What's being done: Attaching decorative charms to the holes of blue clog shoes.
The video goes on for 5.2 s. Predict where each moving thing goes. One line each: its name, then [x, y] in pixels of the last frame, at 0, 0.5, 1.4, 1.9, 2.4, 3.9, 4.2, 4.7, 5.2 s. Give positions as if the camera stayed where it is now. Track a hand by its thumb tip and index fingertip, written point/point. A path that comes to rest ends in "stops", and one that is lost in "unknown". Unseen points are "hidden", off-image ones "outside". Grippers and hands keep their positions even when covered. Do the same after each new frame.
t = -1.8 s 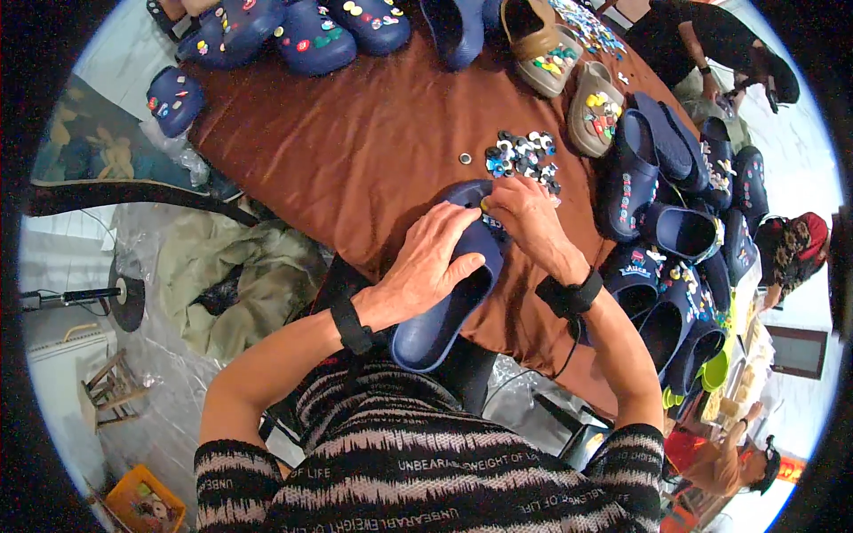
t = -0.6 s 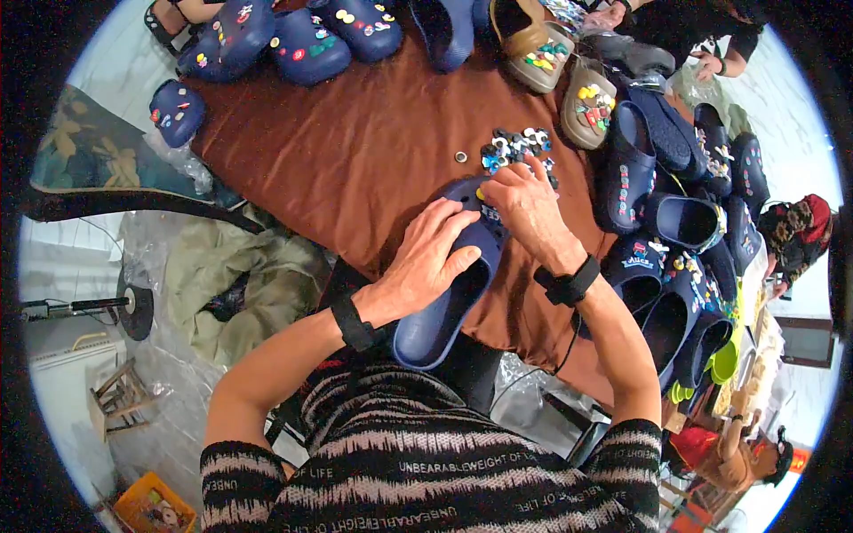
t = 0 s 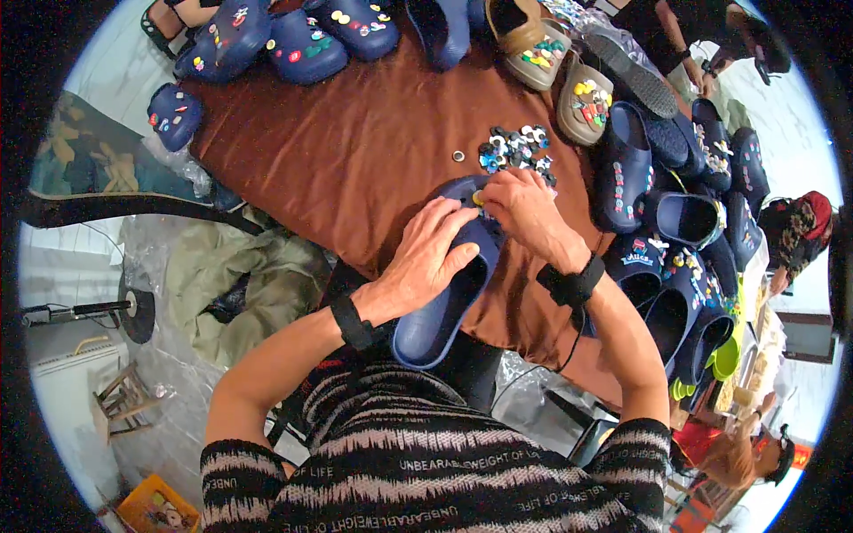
white heart charm: hidden hidden hidden hidden [544, 163] hidden [463, 199] stops
left hand: [476, 252]/[470, 212] [471, 252]/[464, 208] [467, 263]/[462, 220] [466, 261]/[463, 222] [466, 262]/[463, 221] [457, 258]/[440, 204] [451, 253]/[439, 202] [430, 220]/[431, 203] [435, 219]/[436, 206]
right hand: [490, 208]/[483, 202] [487, 195]/[486, 190] [546, 189]/[556, 193] [542, 186]/[549, 183] [539, 172]/[539, 175] [463, 197]/[469, 184] [483, 179]/[492, 179] [566, 196]/[566, 196] [551, 177]/[555, 171]

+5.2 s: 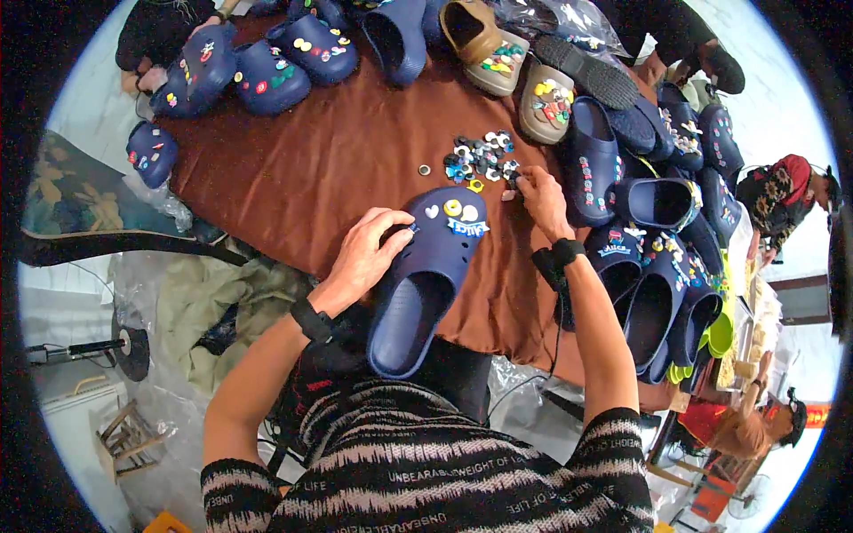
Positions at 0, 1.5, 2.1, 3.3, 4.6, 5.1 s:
green rectangular charm: hidden hidden [521, 179] [461, 240] [468, 245] [468, 245]
small orange charm: hidden hidden hidden hidden [517, 193] [470, 257]
left hand: [407, 234]/[408, 220] [410, 238]/[415, 224] [394, 247]/[400, 227] [410, 275]/[412, 247] [415, 269]/[421, 248] [415, 266]/[421, 246]
right hand: [521, 179]/[525, 173] [524, 182]/[527, 176] [521, 182]/[521, 180] [482, 262]/[473, 246] [513, 199]/[519, 197] [473, 265]/[475, 254]

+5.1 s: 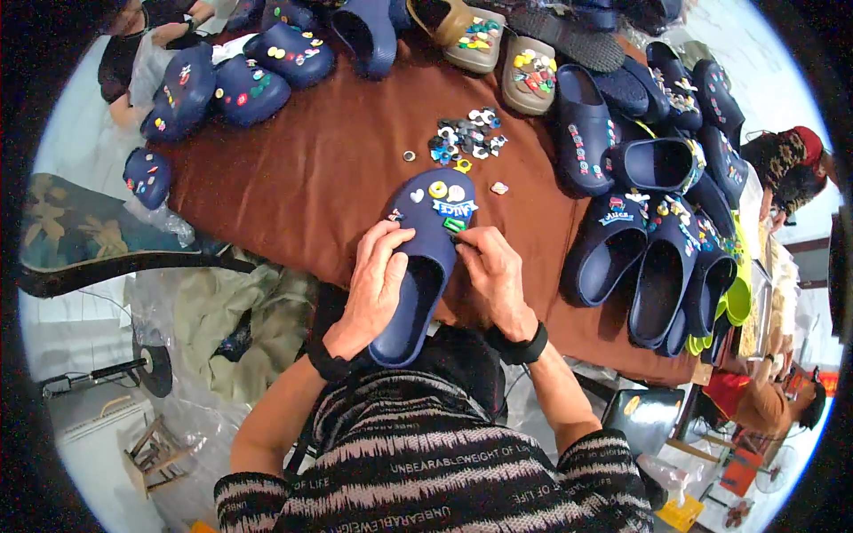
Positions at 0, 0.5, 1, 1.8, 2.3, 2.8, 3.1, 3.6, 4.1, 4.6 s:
small pink charm: [500, 188] [500, 188] [500, 188] [498, 190] [497, 180] [479, 165] [479, 165] hidden hidden hidden
left hand: [401, 255]/[406, 235] [399, 259]/[404, 239] [399, 260]/[405, 237] [386, 273]/[389, 246] [385, 269]/[381, 241] [375, 267]/[375, 244] [379, 268]/[384, 246] [382, 268]/[384, 246] [385, 269]/[385, 246] [397, 272]/[390, 244]
right hand: [462, 248]/[462, 236] [463, 262]/[455, 244] [462, 268]/[448, 247] [513, 193]/[510, 188] [501, 184]/[504, 179] [500, 160]/[492, 160] [498, 159]/[496, 154] [491, 158]/[498, 158] [459, 155]/[463, 159] [398, 217]/[404, 215]

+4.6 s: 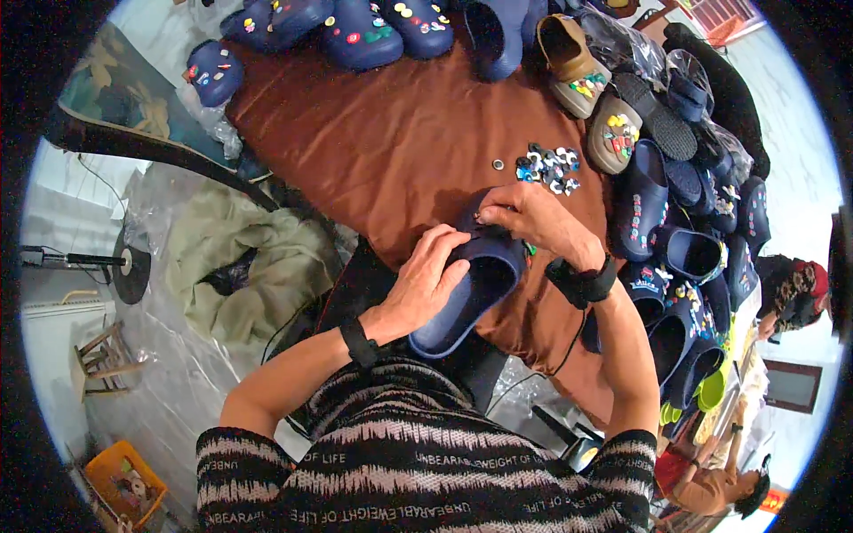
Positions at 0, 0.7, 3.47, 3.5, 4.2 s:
small white figure charm: hidden hidden [559, 192] [562, 191] [473, 239]
left hand: [462, 266]/[463, 237] [464, 266]/[464, 237] [466, 229]/[474, 218] [466, 228]/[474, 216] [459, 254]/[458, 230]
right hand: [485, 216]/[486, 217] [479, 225]/[482, 220] [564, 199]/[556, 195] [567, 197]/[557, 193] [471, 229]/[475, 226]

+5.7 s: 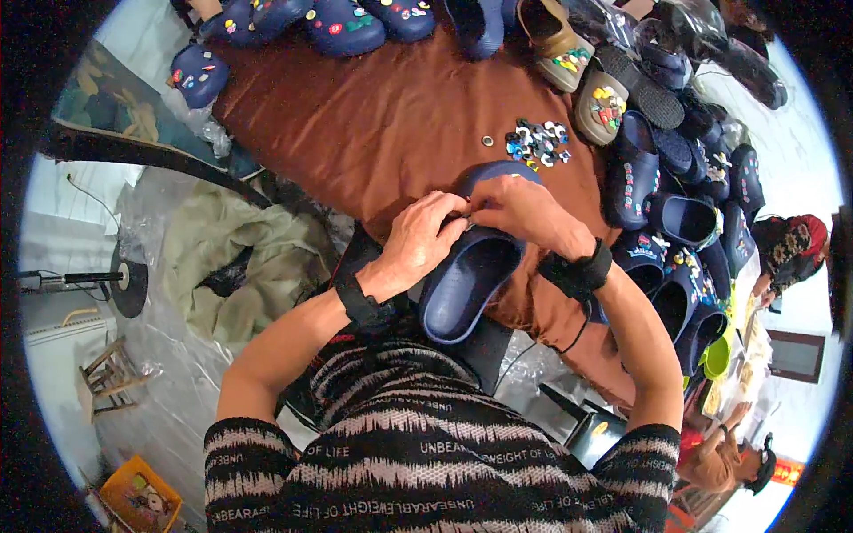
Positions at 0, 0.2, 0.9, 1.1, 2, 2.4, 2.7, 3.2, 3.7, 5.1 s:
navy clog with Alice charm: [477, 256] [475, 256] [483, 258] [481, 256] [483, 256] [478, 255] [479, 256] [479, 249] [483, 251] [690, 301]
round yellow charm: [515, 182] [515, 182] [515, 182] [515, 182] [515, 182] [515, 182] [524, 194] [503, 180] [486, 179] hidden
small white figure charm: [468, 221] [465, 221] hidden hidden hidden hidden [468, 222] [456, 229] [456, 240] hidden
left hand: [464, 223]/[461, 205] [461, 226]/[457, 207] [472, 260]/[464, 228] [467, 252]/[460, 229] [470, 248]/[469, 218] [465, 239]/[467, 222] [458, 237]/[455, 206] [446, 200]/[444, 183] [493, 191]/[470, 144] [445, 183]/[447, 180]
right hand: [473, 220]/[475, 208] [473, 221]/[476, 211] [476, 225]/[478, 210] [479, 222]/[479, 211] [492, 228]/[488, 210] [489, 241]/[482, 213] [493, 255]/[507, 225] [500, 269]/[518, 273] [525, 252]/[523, 247] [704, 318]/[714, 312]

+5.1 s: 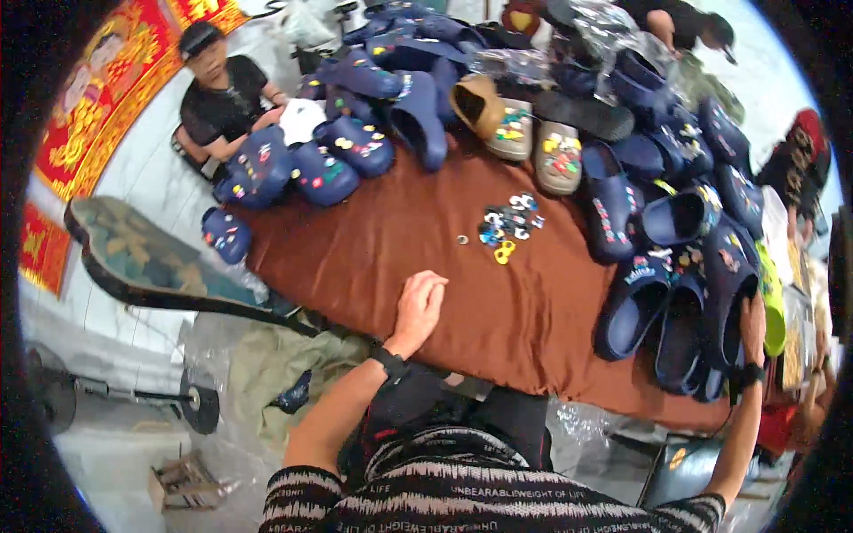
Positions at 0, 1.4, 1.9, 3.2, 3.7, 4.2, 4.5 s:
navy clog with green and red charms: [323, 173] [323, 173] [322, 178] [436, 245] [414, 251] [416, 298] [428, 297]
left hand: [441, 286]/[444, 282] [436, 273]/[440, 268] [317, 147]/[308, 139] [422, 240]/[427, 236] [410, 240]/[424, 234] [405, 283]/[421, 277] [415, 290]/[429, 284]
right hand: [746, 300]/[754, 287] [490, 317]/[491, 315] [488, 322]/[491, 320] [486, 320]/[487, 317] [483, 318]/[486, 315] [500, 259]/[519, 247] [477, 229]/[488, 213]

